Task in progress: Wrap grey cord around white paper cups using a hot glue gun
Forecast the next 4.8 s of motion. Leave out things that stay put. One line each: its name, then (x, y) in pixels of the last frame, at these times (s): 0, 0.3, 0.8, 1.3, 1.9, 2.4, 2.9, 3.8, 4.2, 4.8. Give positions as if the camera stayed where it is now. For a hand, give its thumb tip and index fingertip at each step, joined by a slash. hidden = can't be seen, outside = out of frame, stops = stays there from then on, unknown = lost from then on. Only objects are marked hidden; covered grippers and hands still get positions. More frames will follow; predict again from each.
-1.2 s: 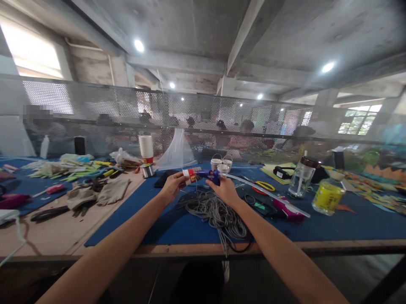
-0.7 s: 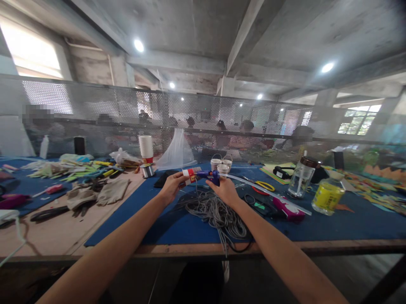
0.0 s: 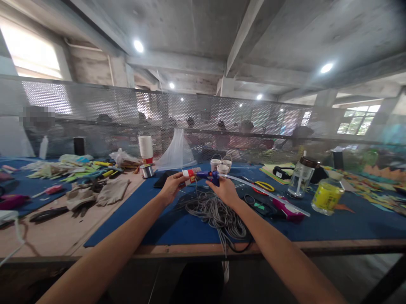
blue hot glue gun: (212, 177) (212, 177) (212, 176) (212, 176) (212, 177) (211, 177) (211, 178) (219, 175) (222, 173) (225, 185)

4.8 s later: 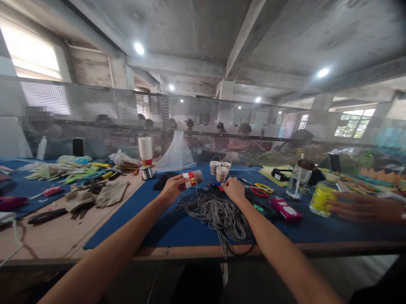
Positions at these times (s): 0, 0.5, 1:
right hand: (222, 183)/(226, 185) (197, 186)/(198, 186) (206, 181)/(204, 182)

